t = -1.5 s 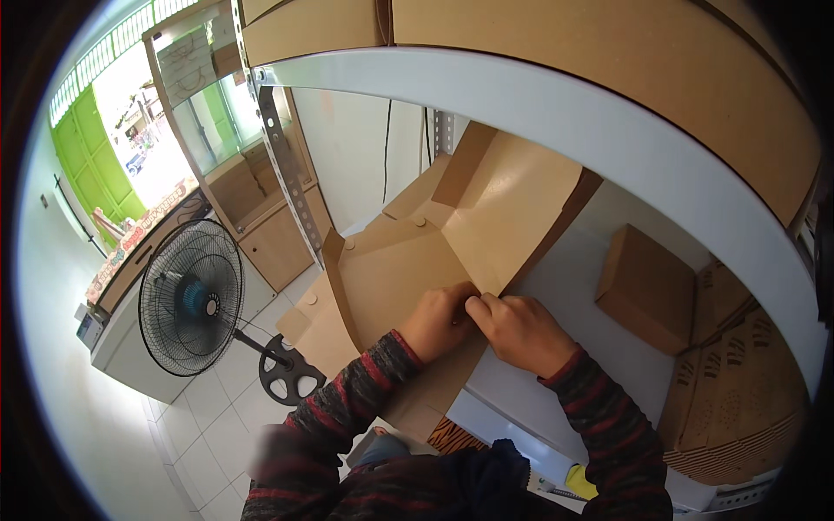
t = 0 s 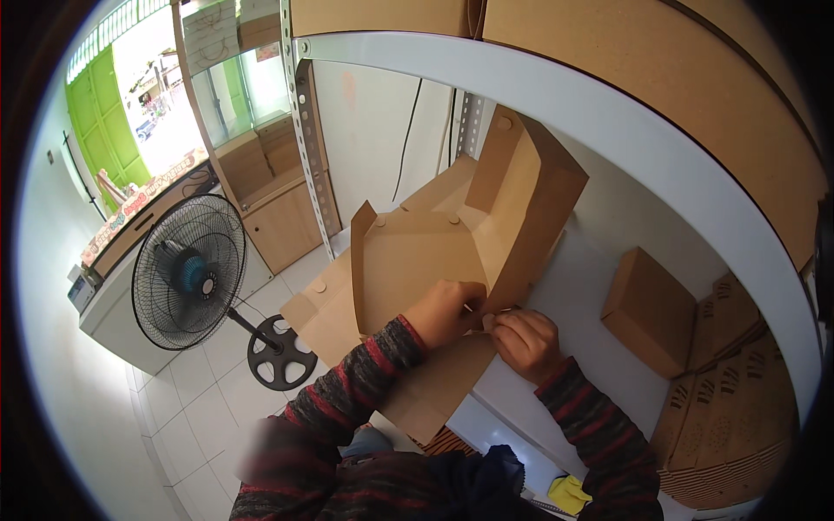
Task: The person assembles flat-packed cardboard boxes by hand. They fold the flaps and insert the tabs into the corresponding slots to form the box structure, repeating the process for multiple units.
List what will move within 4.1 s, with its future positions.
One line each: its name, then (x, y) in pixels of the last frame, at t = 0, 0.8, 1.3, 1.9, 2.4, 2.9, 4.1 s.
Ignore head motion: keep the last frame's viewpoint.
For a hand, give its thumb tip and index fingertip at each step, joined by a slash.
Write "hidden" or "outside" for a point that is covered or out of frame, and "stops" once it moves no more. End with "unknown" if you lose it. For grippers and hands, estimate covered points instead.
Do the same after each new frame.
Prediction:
brown cardboard box with hinged lid: (467, 250) (468, 250) (458, 251) (459, 250) (457, 249) (463, 253) (524, 270)
left hand: (475, 313)/(482, 305) (477, 327)/(480, 316) (471, 331)/(477, 318) (472, 319)/(468, 313) (472, 323)/(468, 311) (469, 326)/(468, 315) (339, 318)/(350, 275)
right hand: (496, 328)/(499, 329) (500, 324)/(504, 324) (498, 322)/(503, 321) (496, 321)/(495, 316) (494, 320)/(494, 317) (488, 328)/(491, 323) (611, 222)/(604, 218)

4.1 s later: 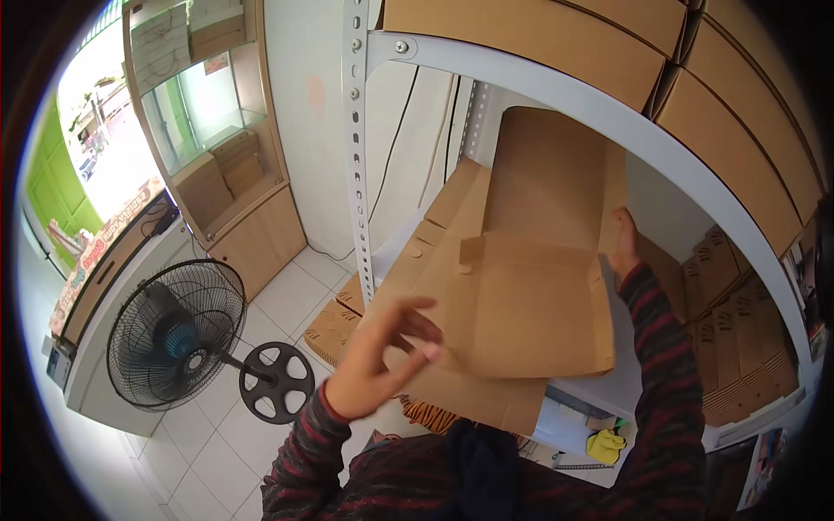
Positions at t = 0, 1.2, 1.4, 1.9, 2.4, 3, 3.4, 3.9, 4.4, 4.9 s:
brown cardboard box with hinged lid: (537, 260) (448, 277) (456, 276) (449, 282) (458, 279) (474, 282) stops
left hand: (437, 350)/(429, 302) (500, 401)/(530, 387) (542, 375)/(559, 349) (558, 355)/(566, 335) (542, 328)/(548, 319) (551, 334)/(558, 326) (554, 334)/(556, 329) (550, 335)/(555, 329) stops
right hand: (611, 209)/(601, 205) (582, 280)/(571, 255) (596, 349)/(595, 330) (565, 361)/(573, 354) (562, 345)/(568, 349) (568, 345)/(575, 354) stops

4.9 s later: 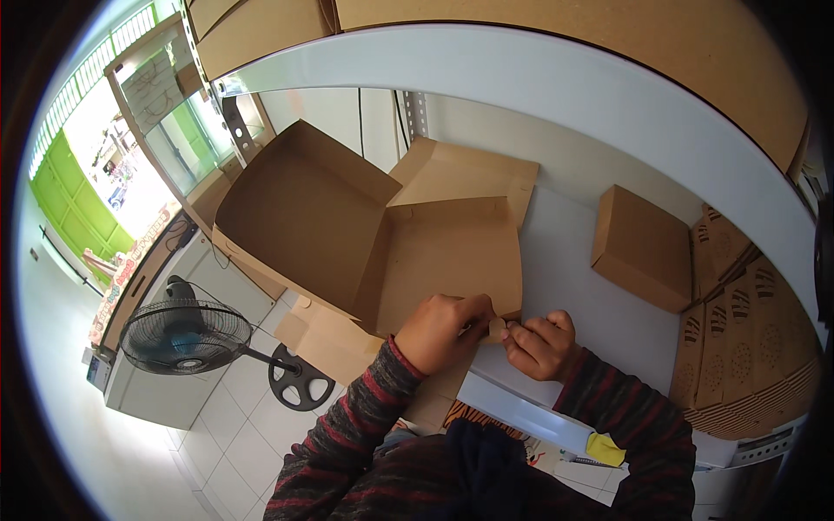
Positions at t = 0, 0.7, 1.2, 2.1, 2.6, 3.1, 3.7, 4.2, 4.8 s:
brown cardboard box with hinged lid: (384, 264) (377, 264) (377, 263) (370, 262) (375, 250) stops
left hand: (482, 326)/(485, 319) (485, 333)/(492, 321) (489, 323)/(486, 318) (356, 331)/(361, 320) (373, 325)/(379, 311) (363, 319)/(382, 299) (366, 321)/(386, 301) (372, 328)/(385, 312) (372, 322)/(376, 308)
right hand: (506, 334)/(519, 348) (511, 325)/(513, 323) (503, 322)/(505, 317) (427, 341)/(416, 328) (403, 334)/(404, 332) (408, 324)/(417, 330) (405, 320)/(417, 328) (405, 320)/(407, 317) (400, 318)/(407, 310)

